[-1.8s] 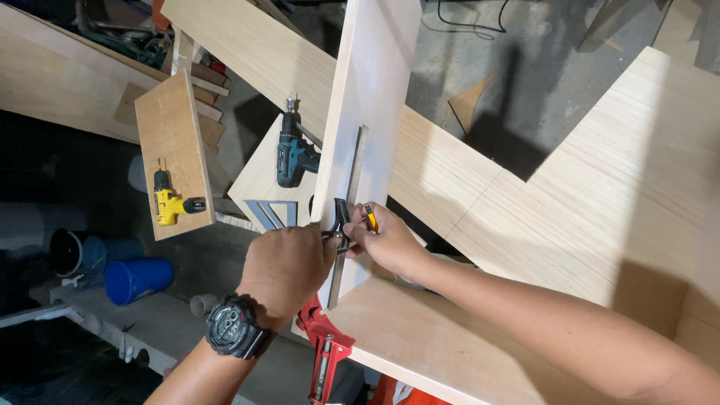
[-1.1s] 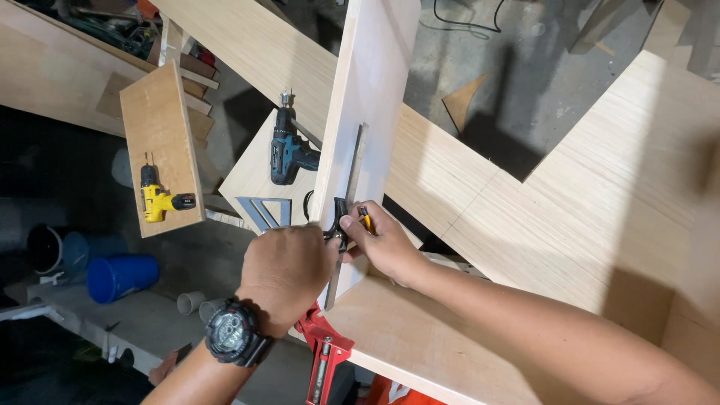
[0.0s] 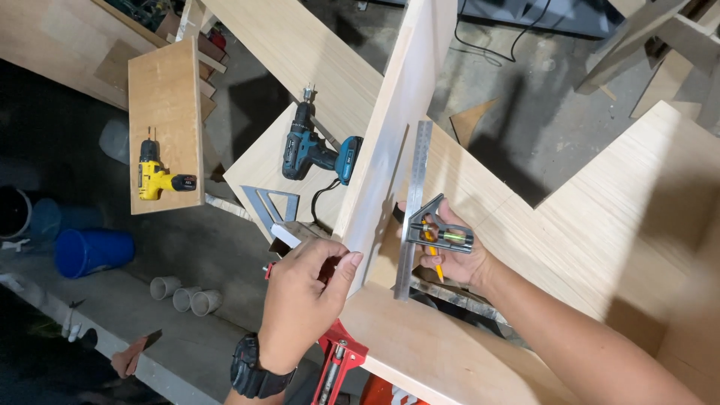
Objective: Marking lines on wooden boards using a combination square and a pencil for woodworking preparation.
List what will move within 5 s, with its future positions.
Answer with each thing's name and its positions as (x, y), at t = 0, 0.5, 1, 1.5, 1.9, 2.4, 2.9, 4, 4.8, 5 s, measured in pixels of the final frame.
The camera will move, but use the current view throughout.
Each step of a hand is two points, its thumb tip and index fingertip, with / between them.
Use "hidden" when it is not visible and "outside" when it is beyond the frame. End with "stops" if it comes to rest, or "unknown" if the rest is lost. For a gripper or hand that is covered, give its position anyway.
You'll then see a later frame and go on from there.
metal combination square: (423, 223) (434, 220) (442, 221) (440, 223) (410, 234) (401, 215) (395, 212) (394, 218) stops
yellow pencil: (433, 253) (444, 252) (448, 255) (448, 255) (438, 270) (419, 244) (404, 223) (414, 278) (406, 231) (407, 232)
left hand: (355, 259)/(346, 258) (356, 252)/(350, 256) (356, 251)/(349, 257) (359, 249)/(349, 259) (365, 241)/(352, 248) (432, 222)/(419, 218) (385, 245)/(383, 240) (398, 238)/(387, 243) (402, 212)/(394, 206) (402, 213)/(391, 208)
right hand: (442, 201)/(399, 208) (457, 194)/(409, 204) (466, 194)/(416, 208) (462, 194)/(412, 212) (412, 217)/(406, 238) (391, 224)/(394, 225) (382, 229)/(390, 221) (385, 246)/(384, 248) (390, 242)/(394, 239) (394, 244)/(399, 238)

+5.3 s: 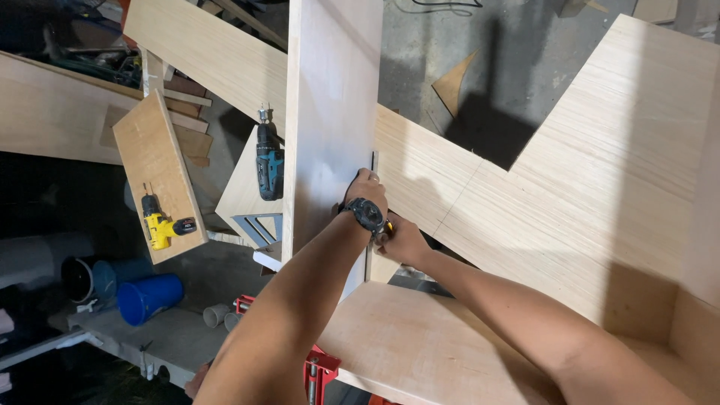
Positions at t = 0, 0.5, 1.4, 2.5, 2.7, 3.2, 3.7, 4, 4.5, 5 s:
yellow pencil: (389, 227) (391, 228) (401, 250) (376, 248) (374, 248) (369, 255) (378, 249) (376, 249) (371, 255) (367, 257)
left hand: (378, 204)/(371, 201) (372, 211)/(372, 209) stops
right hand: (382, 237)/(380, 233) (382, 240)/(379, 234) (400, 249)/(395, 251) (377, 261)/(372, 259) (375, 263)/(370, 262) (367, 271)/(362, 269) (379, 271)/(381, 265) (378, 271)/(380, 265) (369, 278)/(374, 268) (362, 279)/(367, 271)

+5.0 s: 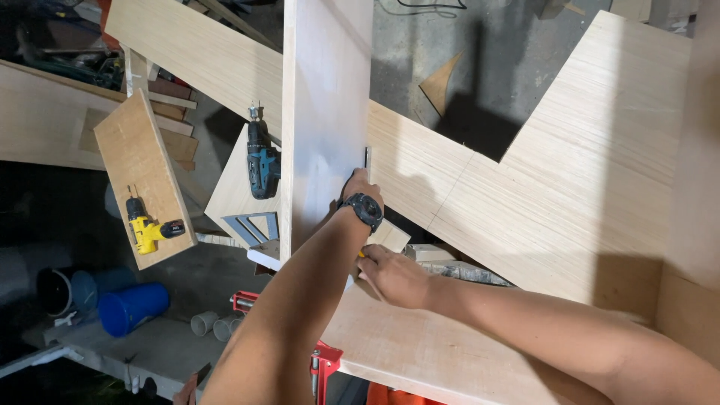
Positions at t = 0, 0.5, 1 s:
right hand: (359, 276)/(363, 268) (370, 266)/(374, 261) (360, 277)/(363, 270)

